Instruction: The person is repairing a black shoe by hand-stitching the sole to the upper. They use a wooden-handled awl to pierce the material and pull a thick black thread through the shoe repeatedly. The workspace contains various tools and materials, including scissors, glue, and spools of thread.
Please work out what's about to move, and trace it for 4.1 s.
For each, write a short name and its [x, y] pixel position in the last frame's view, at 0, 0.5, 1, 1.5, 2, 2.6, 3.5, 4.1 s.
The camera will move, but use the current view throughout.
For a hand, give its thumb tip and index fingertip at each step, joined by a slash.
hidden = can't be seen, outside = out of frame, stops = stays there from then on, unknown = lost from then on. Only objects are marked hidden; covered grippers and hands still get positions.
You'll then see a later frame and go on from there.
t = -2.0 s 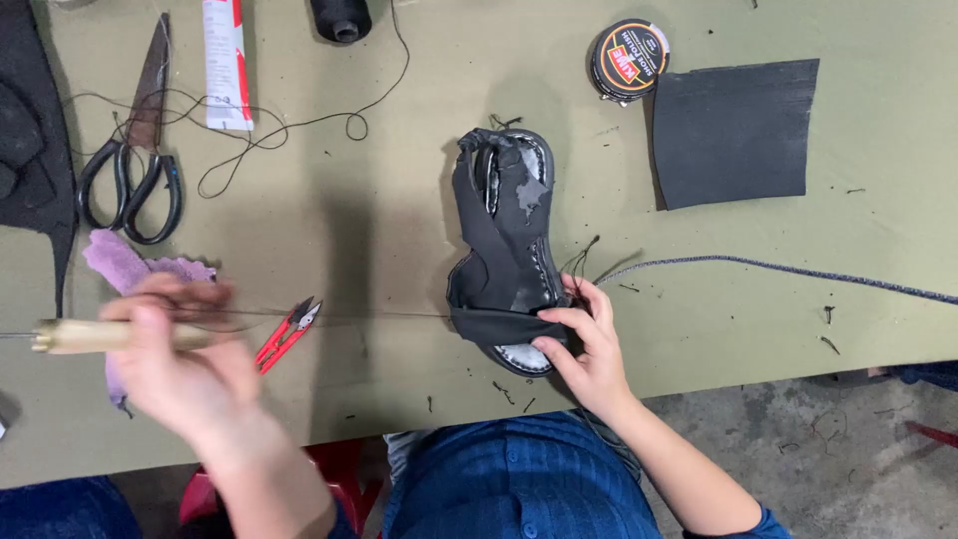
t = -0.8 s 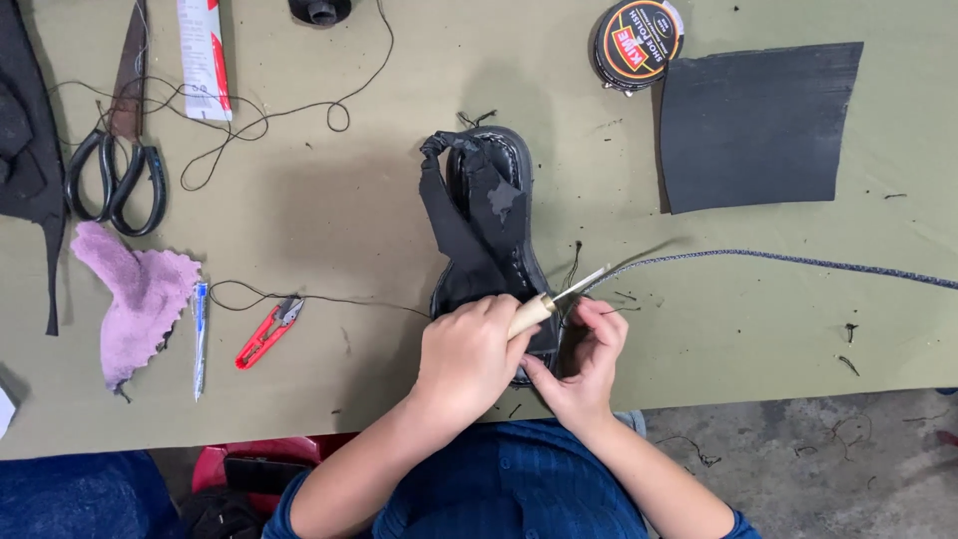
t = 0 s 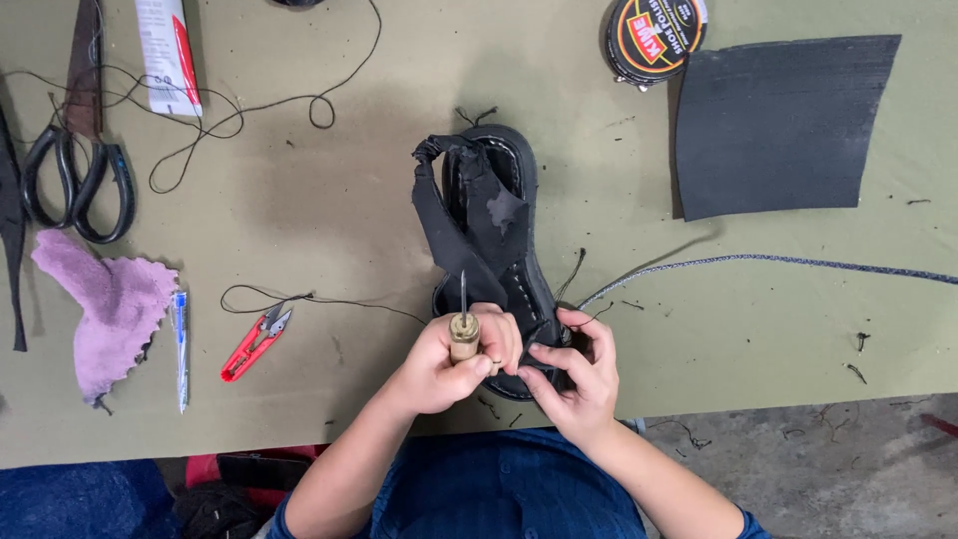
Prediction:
black sandal: [488, 258] [477, 246] [486, 262] [484, 283] [497, 295] [406, 286] [425, 301] [435, 302]
wooden-handled awl: [464, 329] [441, 341] [212, 303] [371, 410] [463, 375] [374, 362] [406, 385] [401, 389]
black stitching thread: [572, 284] [563, 280] [404, 305] [597, 321] [597, 321] [514, 377] [489, 391] [507, 403]
left hand: [500, 363]/[496, 370] [482, 361]/[470, 372] [249, 323]/[261, 324] [375, 405]/[389, 409] [468, 377]/[483, 360] [402, 357]/[412, 352] [425, 365]/[435, 361] [421, 368]/[431, 364]
right hand: [522, 365]/[536, 350] [522, 365]/[536, 348] [544, 363]/[545, 357] [680, 372]/[697, 371] [600, 377]/[598, 325] [612, 398]/[588, 397] [486, 438]/[507, 387] [476, 429]/[540, 429]

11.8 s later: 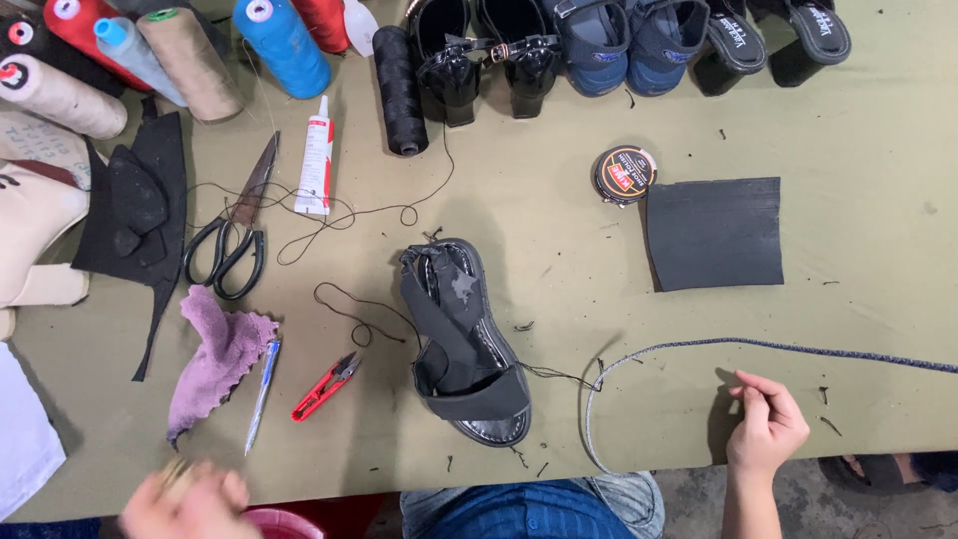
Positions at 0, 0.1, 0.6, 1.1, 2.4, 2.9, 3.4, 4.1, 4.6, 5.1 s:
wooden-handled awl: [174, 475] [235, 421] [341, 390] [427, 436] [485, 440] stops
left hand: [215, 471]/[194, 466] [255, 435]/[224, 419] [358, 396]/[340, 395] [439, 423]/[438, 425] [488, 416]/[490, 416] stops
right hand: [754, 390]/[741, 377] [755, 391]/[741, 378] [632, 423]/[619, 421] [538, 381]/[530, 341] [532, 373]/[524, 369] stops

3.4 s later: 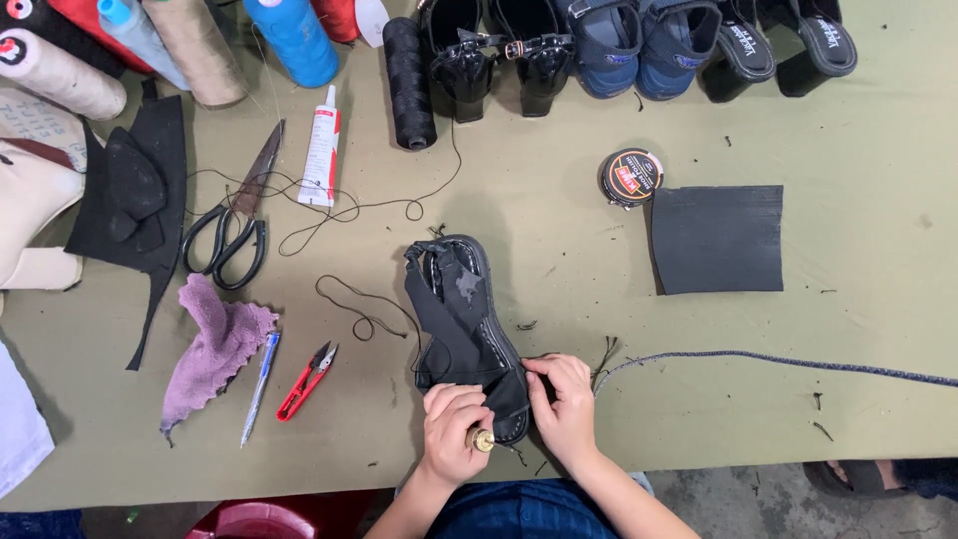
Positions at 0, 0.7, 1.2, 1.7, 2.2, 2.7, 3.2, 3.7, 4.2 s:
wooden-handled awl: [482, 440] [481, 440] [481, 440] [482, 440] [430, 403] [563, 467] [569, 461] [496, 469] [464, 404]
left hand: [487, 412]/[488, 414] [487, 413]/[487, 414] [486, 413]/[486, 415] [487, 412]/[486, 416] [464, 396]/[460, 398] [543, 464]/[575, 439] [545, 461]/[572, 431] [484, 463]/[496, 431] [462, 420]/[450, 409]
right hand: [531, 374]/[524, 368] [531, 374]/[523, 370] [531, 375]/[523, 371] [531, 375]/[523, 371] [530, 364]/[525, 355] [567, 322]/[554, 313] [554, 351]/[532, 350] [521, 443]/[529, 376] [506, 432]/[518, 401]

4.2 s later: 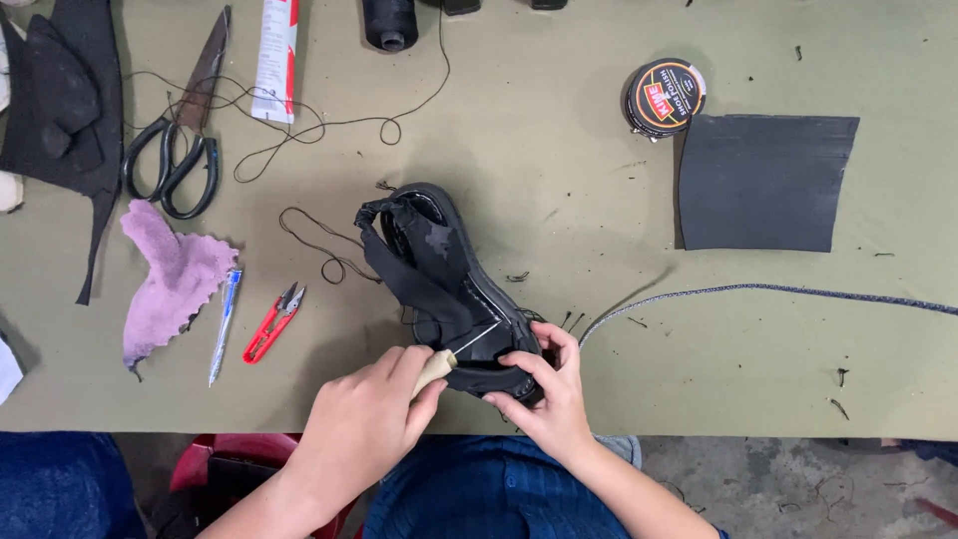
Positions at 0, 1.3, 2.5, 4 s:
wooden-handled awl: [437, 367] [457, 357] [456, 370] [448, 399]
left hand: [434, 384]/[421, 373] [455, 368]/[429, 380] [455, 378]/[443, 392] [456, 417]/[447, 391]
right hand: [486, 394]/[502, 362] [492, 391]/[528, 332] [494, 378]/[521, 331] [507, 403]/[522, 333]

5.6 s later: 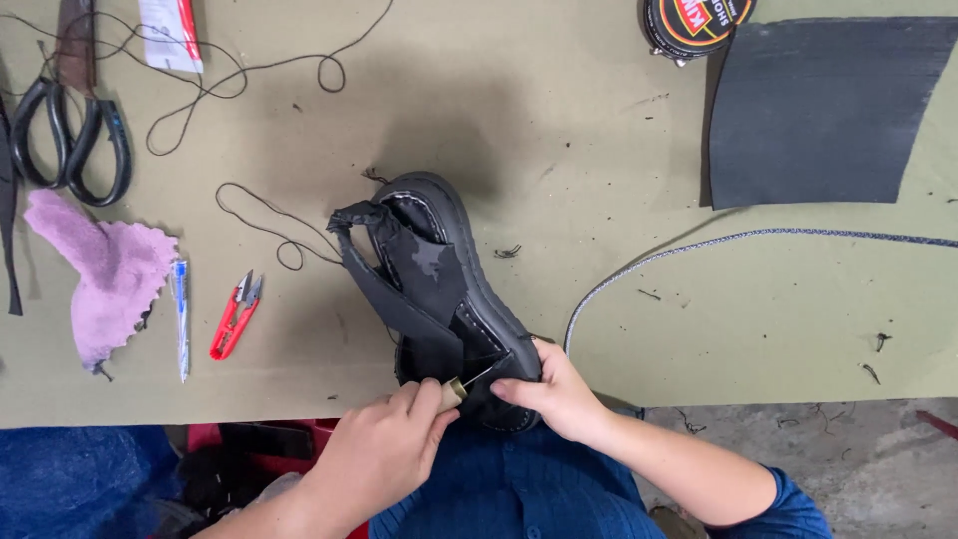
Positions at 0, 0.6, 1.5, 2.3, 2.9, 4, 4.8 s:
black sandal: [443, 299] [444, 292] [443, 274] [408, 289] [411, 291] [433, 283] [433, 283]
wooden-handled awl: [449, 394] [455, 385] [462, 363] [415, 368] [428, 366] [450, 360] [456, 356]
black stitching thread: hidden hidden hidden [509, 333] [544, 337] [536, 273] [535, 300]
left hand: [451, 416]/[430, 409] [460, 394]/[429, 411] [462, 380]/[436, 380] [413, 379]/[418, 369] [412, 386]/[420, 372] [449, 375]/[438, 354] [454, 371]/[443, 353]
right hand: [492, 386]/[497, 374] [494, 386]/[499, 372] [494, 388]/[508, 285] [511, 349]/[505, 349] [536, 281]/[522, 294] [536, 274]/[535, 255] [537, 313]/[546, 319]

